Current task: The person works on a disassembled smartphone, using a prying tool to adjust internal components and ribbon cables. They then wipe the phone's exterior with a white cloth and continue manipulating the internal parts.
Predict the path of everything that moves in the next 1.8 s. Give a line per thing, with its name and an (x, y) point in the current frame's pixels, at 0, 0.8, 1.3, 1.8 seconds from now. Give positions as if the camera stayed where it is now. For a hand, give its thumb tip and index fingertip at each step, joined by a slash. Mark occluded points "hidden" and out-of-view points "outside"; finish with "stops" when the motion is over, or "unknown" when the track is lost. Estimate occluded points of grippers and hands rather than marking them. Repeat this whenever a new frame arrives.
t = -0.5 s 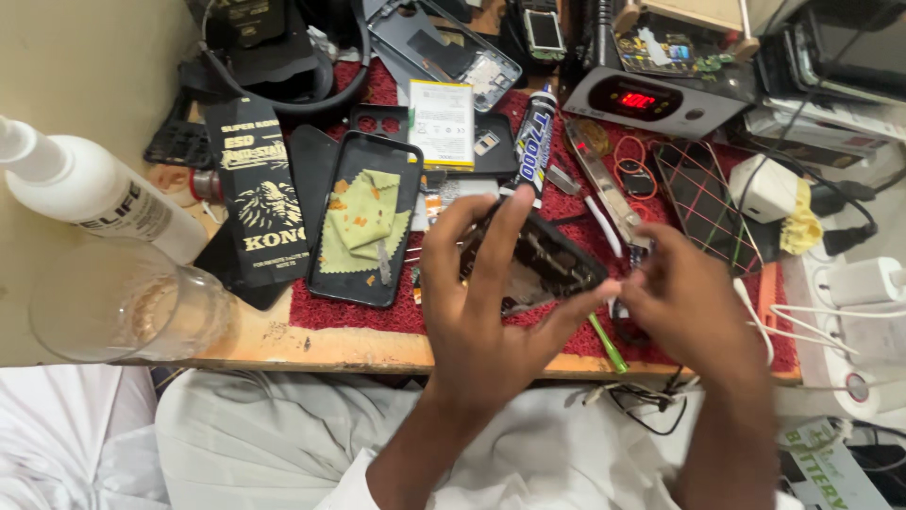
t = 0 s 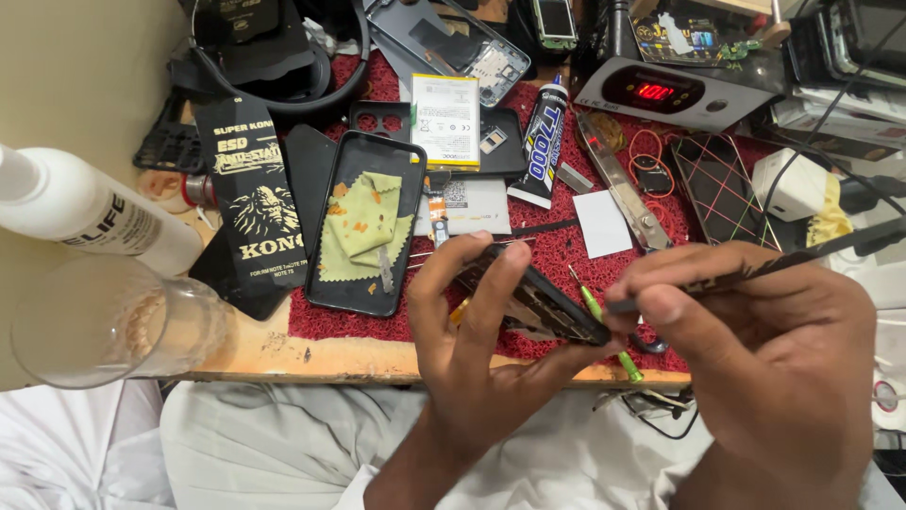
thin black prying tool: (757, 268) (730, 290) (728, 299) (719, 311)
right hand: (661, 296)/(654, 287) (618, 268)/(631, 254) (624, 265)/(640, 253) (617, 274)/(635, 258)

